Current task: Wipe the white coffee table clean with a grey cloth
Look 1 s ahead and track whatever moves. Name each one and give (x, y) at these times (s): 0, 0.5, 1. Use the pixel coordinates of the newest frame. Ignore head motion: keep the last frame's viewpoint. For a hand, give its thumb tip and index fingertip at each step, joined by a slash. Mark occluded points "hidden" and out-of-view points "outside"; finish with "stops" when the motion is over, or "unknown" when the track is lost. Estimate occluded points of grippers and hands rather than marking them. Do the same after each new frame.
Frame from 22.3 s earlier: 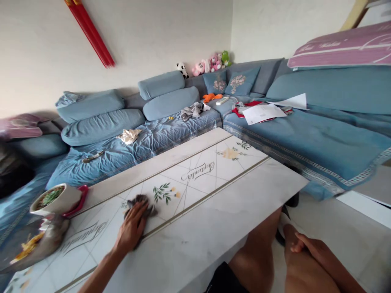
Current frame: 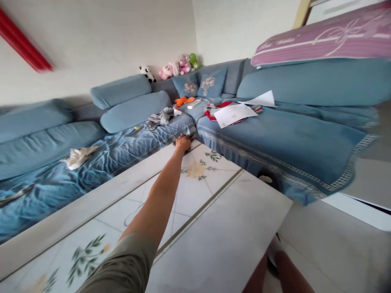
grey cloth: (185, 142) (253, 180) outside
left hand: (187, 140)/(186, 139) (254, 183)/(256, 171) outside

